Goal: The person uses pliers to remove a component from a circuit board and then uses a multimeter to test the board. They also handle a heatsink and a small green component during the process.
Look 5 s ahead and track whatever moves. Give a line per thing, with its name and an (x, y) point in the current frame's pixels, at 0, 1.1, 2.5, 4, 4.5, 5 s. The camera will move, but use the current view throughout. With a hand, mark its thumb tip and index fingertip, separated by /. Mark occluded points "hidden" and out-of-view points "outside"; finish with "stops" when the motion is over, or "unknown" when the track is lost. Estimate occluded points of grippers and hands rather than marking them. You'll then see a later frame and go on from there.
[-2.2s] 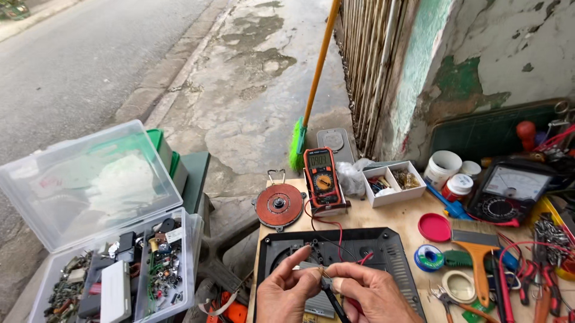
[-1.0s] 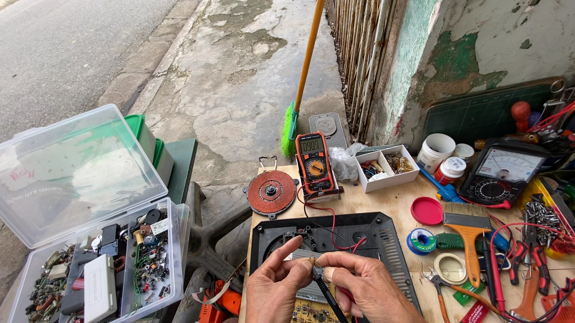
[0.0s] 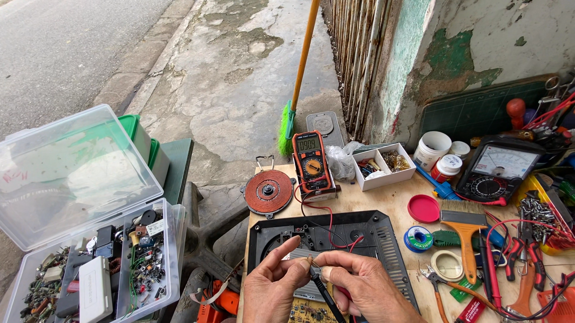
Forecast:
black multimeter probe: (327, 297) (327, 298) (408, 300) stops
red multimeter probe: (344, 293) (343, 293) (422, 262) stops
small resistor: (310, 260) (310, 261) (322, 309) (321, 304) (319, 309) (315, 314)
left hand: (306, 261)/(299, 237) (306, 260)/(301, 238) (317, 312)/(309, 280) (307, 317)/(302, 308) (309, 316)/(303, 310) (308, 313)/(306, 310)
right hand: (323, 273)/(311, 266) (323, 273)/(309, 268) (328, 312)/(323, 304) (326, 308)/(323, 308) (323, 315)/(319, 311) outside/(318, 315)

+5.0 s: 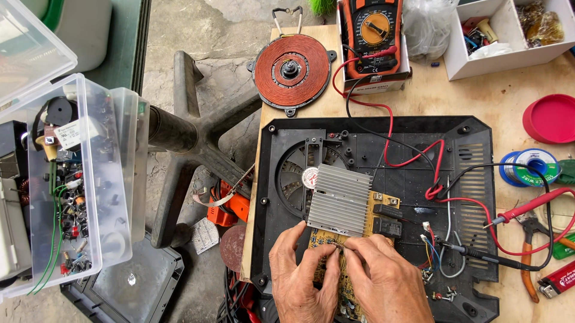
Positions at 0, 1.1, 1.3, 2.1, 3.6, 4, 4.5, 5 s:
yellow circuit board with heatsink: (346, 242) (350, 245) (347, 256) (338, 279) (338, 279) (348, 253) (349, 281) (386, 297)
small resistor: (342, 248) (353, 243) (353, 243) (365, 317) hidden hidden hidden hidden
left hand: (335, 251)/(333, 248) (336, 252)/(333, 243) (329, 261)/(328, 246) outside (298, 312)/(299, 287) (317, 255)/(325, 248) (310, 272)/(322, 265) (382, 316)/(372, 290)
right hand: (352, 255)/(345, 244) (357, 248)/(355, 244) (362, 251)/(354, 246) (375, 318)/(371, 309) (398, 288)/(389, 286) (397, 264)/(393, 256) (431, 292)/(428, 285) (450, 261)/(443, 255)

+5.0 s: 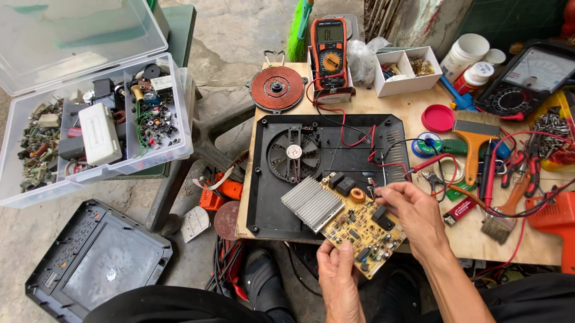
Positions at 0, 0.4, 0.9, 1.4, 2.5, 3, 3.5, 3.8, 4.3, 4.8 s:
yellow circuit board with heatsink: (346, 222) (352, 219) (356, 217) (367, 216) (366, 212) (362, 216) stops
left hand: (345, 243)/(337, 235) (366, 246)/(357, 243) (363, 264)/(358, 254) (360, 242)/(353, 230) (361, 228)/(362, 221) (360, 222)/(355, 224) (360, 224)/(357, 223) (360, 221)/(358, 223) (362, 221)/(358, 220) (353, 214)/(354, 212)
right hand: (383, 190)/(379, 190) (379, 185)/(375, 186) (379, 220)/(374, 221) (377, 221)/(373, 223) (383, 221)/(379, 222) (383, 223)/(379, 224) (384, 223)/(380, 225) (381, 223)/(377, 225) (377, 223)/(372, 223) (377, 222)/(373, 223)

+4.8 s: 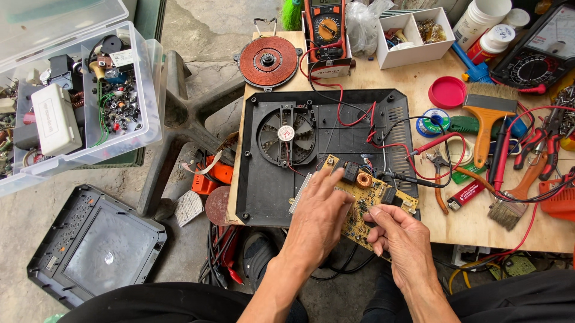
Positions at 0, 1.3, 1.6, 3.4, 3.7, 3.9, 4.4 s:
yellow circuit board with heatsink: (356, 203) (354, 204) (351, 204) hidden (310, 173) (316, 166) (294, 186)
green-handled utility knife: (471, 125) (471, 125) (471, 125) (534, 116) outside outside (440, 239)
wide orange-handled paintbrush: (489, 113) (489, 113) (489, 113) (504, 102) (507, 114) stops
left hand: (348, 202)/(349, 200) (321, 191)/(301, 180) (316, 190)/(303, 181) unknown
right hand: (374, 209)/(370, 210) (416, 222)/(407, 236) (406, 228)/(397, 226) (530, 122)/(534, 94) outside outside (407, 222)/(389, 181)

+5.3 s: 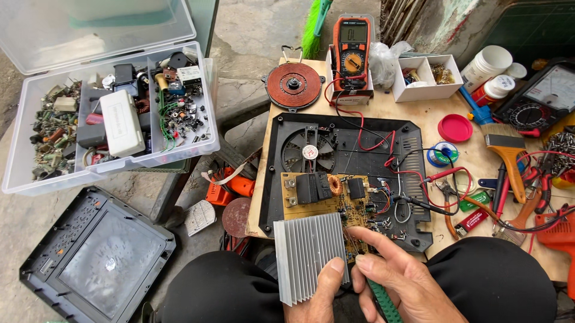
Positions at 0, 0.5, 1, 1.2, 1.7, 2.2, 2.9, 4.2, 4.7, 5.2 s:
yellow circuit board with heatsink: (329, 226) (332, 227) (332, 226) (334, 226) (334, 228) (333, 226) (338, 241) (353, 247) stops
green-handled utility knife: (379, 292) (380, 291) (384, 286) (384, 284) (383, 288) (389, 289) (417, 316) outside outside outside
left hand: (337, 263)/(322, 253) (341, 262)/(323, 251) (341, 261)/(317, 240) (343, 260)/(317, 235) (343, 261)/(321, 240) (343, 261)/(326, 238) (318, 249)/(317, 258) (330, 252)/(329, 268) stops
right hand: (361, 256)/(345, 228) (361, 253)/(349, 226) (370, 251)/(355, 227) (372, 250)/(356, 227) (367, 253)/(351, 226) (373, 255)/(356, 229) (390, 279)/(369, 245) (390, 298)/(369, 263) (400, 293)/(375, 257) (390, 294)/(369, 262)

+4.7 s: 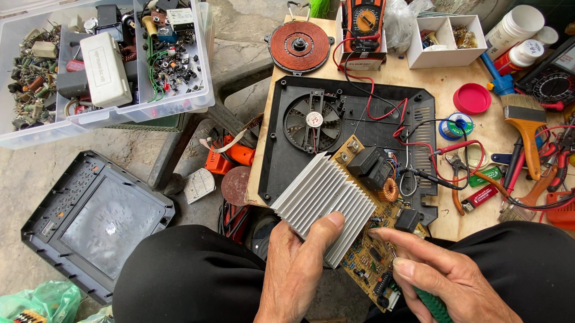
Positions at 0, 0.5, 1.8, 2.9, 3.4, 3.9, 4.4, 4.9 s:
yellow circuit board with heatsink: (357, 214) (354, 213) (333, 193) (332, 198) (336, 198) (336, 198) (336, 195) (316, 191)
green-handled utility knife: (422, 294) (416, 297) (375, 282) (367, 278) (377, 274) (378, 272) (376, 274) (465, 219)
left hand: (333, 217)/(331, 232) (334, 219)/(332, 236) (323, 231)/(312, 216) (328, 239)/(308, 219) (333, 241)/(293, 225) (332, 242)/(287, 226) (333, 237)/(306, 215) (271, 210)/(267, 200)
right hand: (400, 262)/(377, 227) (390, 263)/(370, 232) (367, 243)/(357, 219) (357, 240)/(350, 211) (371, 241)/(361, 210) (373, 242)/(362, 208) (371, 239)/(362, 208) (452, 180)/(455, 168)

